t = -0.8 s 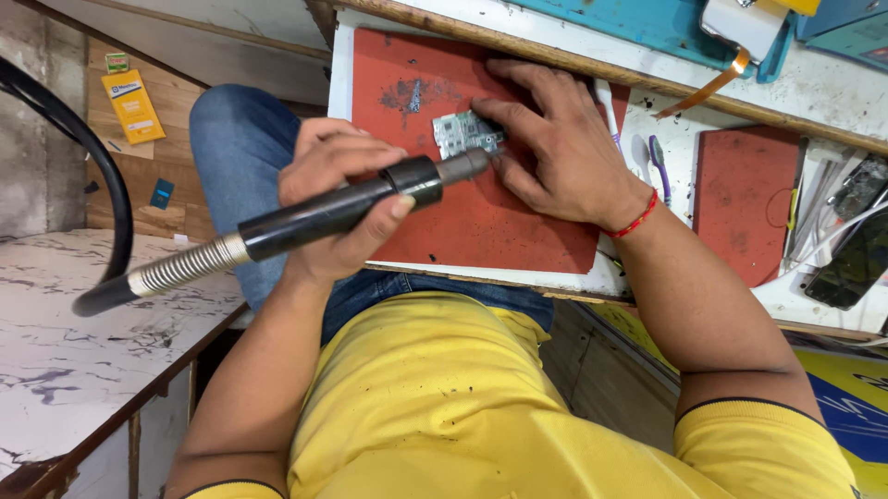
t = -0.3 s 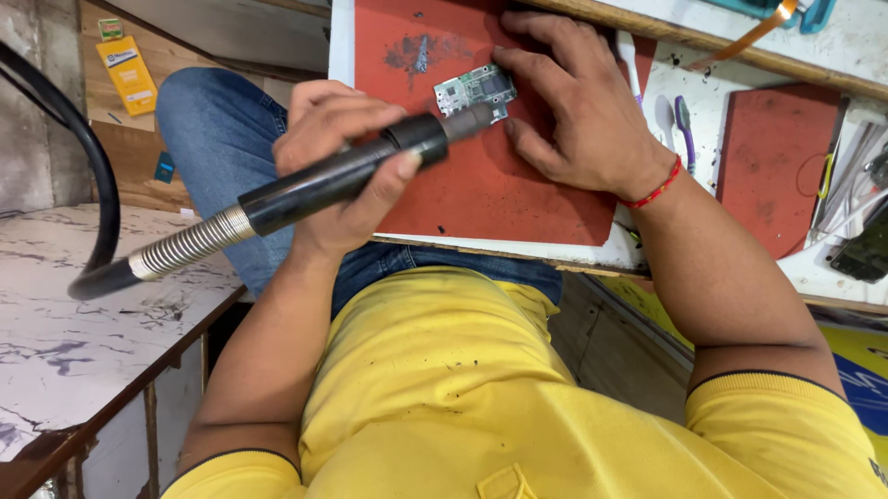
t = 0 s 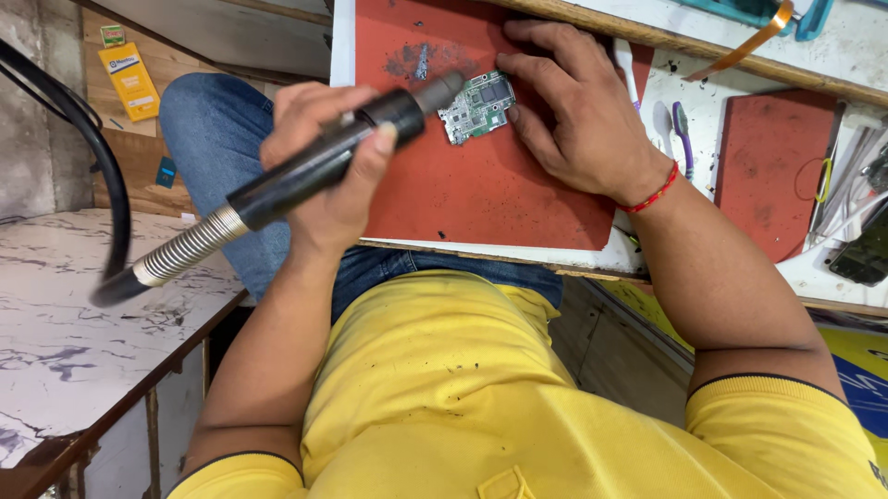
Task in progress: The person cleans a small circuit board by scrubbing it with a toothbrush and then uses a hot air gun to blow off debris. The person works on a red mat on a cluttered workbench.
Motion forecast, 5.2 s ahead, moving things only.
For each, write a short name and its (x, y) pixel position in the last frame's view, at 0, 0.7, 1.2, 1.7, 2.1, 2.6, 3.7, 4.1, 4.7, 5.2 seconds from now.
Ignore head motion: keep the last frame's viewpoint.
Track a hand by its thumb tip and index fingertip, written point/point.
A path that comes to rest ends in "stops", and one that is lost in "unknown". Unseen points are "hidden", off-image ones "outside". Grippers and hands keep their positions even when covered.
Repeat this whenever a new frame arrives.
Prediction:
black hot air gun: (312, 168) (316, 175) (305, 165) (314, 168) (314, 183) (307, 175) (318, 183) (305, 171) (331, 192) (335, 188)
small green circuit board: (476, 108) (475, 109) (476, 100) (478, 108) (476, 102) (487, 101) (494, 100) (495, 106) (484, 102) (472, 107)
left hand: (411, 142)/(387, 104) (399, 151)/(379, 114) (398, 145)/(374, 110) (405, 147)/(385, 113) (399, 139)/(377, 106) (384, 146)/(365, 119) (394, 147)/(375, 119) (398, 153)/(376, 121) (405, 157)/(384, 119) (411, 154)/(386, 118)
right hand: (514, 113)/(507, 64) (513, 114)/(506, 65) (514, 105)/(507, 55) (518, 114)/(509, 62) (514, 125)/(507, 62) (508, 132)/(501, 66) (523, 126)/(505, 62) (522, 134)/(507, 69) (526, 128)/(507, 63) (516, 120)/(503, 68)

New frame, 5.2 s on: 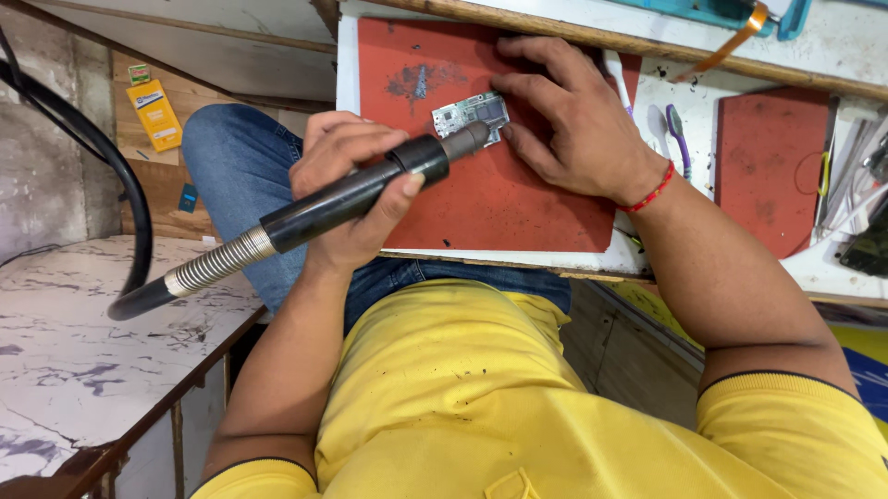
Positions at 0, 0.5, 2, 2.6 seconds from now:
black hot air gun: (344, 198) (334, 185) (328, 190) (344, 199)
left hand: (413, 165)/(389, 133) (412, 166)/(393, 134) (407, 168)/(387, 137) (421, 177)/(401, 148)

